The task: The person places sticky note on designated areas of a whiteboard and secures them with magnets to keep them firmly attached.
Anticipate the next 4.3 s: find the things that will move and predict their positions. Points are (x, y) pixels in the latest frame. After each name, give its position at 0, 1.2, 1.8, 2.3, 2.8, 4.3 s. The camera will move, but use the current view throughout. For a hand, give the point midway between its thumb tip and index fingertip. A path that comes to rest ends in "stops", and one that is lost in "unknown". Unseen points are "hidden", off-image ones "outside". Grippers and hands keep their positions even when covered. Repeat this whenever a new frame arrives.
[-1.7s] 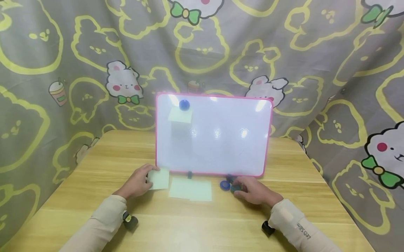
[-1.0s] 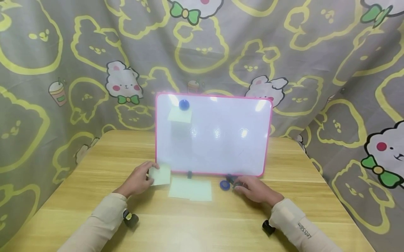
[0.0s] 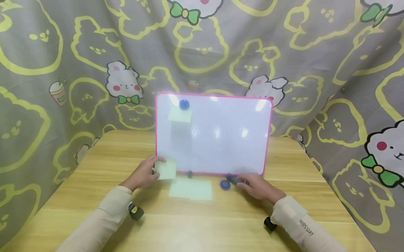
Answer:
pale green sticky note: (166, 169) (172, 165) (177, 162) (182, 160) (187, 158) (198, 150)
round green magnet: (239, 181) (237, 178) (237, 176) (237, 174) (236, 171) (236, 159)
left hand: (161, 169) (167, 163) (172, 160) (176, 158) (181, 157) (193, 150)
right hand: (237, 185) (236, 183) (236, 182) (236, 179) (236, 176) (237, 165)

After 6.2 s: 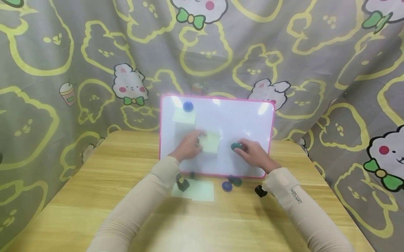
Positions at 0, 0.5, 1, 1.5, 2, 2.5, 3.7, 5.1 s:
pale green sticky note: (210, 142) (211, 140) (213, 138) (216, 136) (218, 134) (219, 131) (222, 122) (223, 119)
round green magnet: (236, 146) (236, 142) (235, 139) (233, 136) (232, 131) (231, 126) (228, 113) (225, 107)
left hand: (203, 141) (203, 139) (205, 137) (207, 135) (210, 132) (212, 130) (216, 121) (215, 118)
right hand: (236, 150) (236, 146) (236, 142) (234, 139) (234, 134) (232, 128) (230, 113) (228, 106)

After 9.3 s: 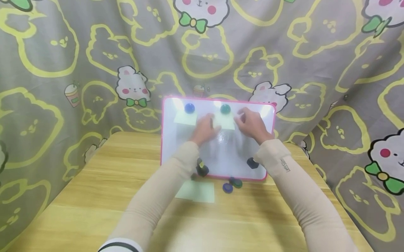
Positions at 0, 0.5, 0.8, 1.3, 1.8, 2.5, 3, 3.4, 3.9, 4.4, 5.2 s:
left hand: (218, 120) (214, 125) (208, 131) (203, 136) (198, 149) (189, 177) (185, 184) (182, 189) (179, 191) (176, 192) (178, 182)
right hand: (238, 115) (240, 126) (241, 132) (241, 145) (238, 162) (235, 179) (230, 187) (228, 192) (228, 194) (230, 196) (230, 197)

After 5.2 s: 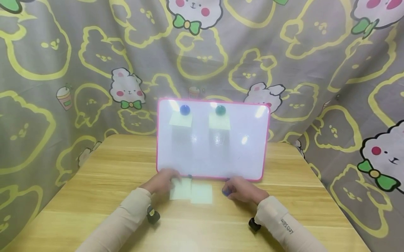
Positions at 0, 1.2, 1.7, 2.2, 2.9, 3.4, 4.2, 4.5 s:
pale green sticky note: (181, 189) (182, 180) (181, 178) (185, 176) (192, 170) (198, 165) (204, 163) (208, 161)
round blue magnet: (227, 191) (226, 188) (227, 186) (228, 184) (231, 180) (236, 173) (240, 167) (242, 165)
left hand: (174, 184) (175, 177) (175, 175) (178, 173) (185, 168) (191, 164) (198, 160) (202, 159)
right hand: (227, 198) (227, 194) (227, 189) (228, 185) (233, 179) (236, 174) (242, 168) (243, 165)

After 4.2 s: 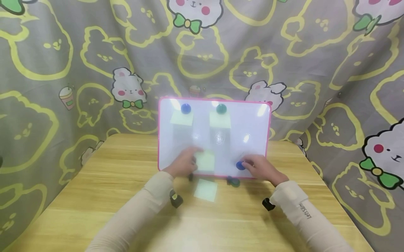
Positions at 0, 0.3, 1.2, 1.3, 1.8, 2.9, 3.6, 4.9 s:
pale green sticky note: (205, 161) (209, 159) (220, 155) (222, 155) (228, 152) (238, 148) (242, 145) (248, 137)
round blue magnet: (241, 165) (243, 163) (245, 156) (246, 155) (248, 152) (250, 145) (252, 138) (255, 128)
left hand: (199, 159) (203, 158) (214, 154) (216, 154) (222, 152) (232, 149) (235, 147) (244, 137)
right hand: (243, 166) (244, 164) (248, 156) (248, 155) (251, 151) (254, 143) (256, 137) (259, 126)

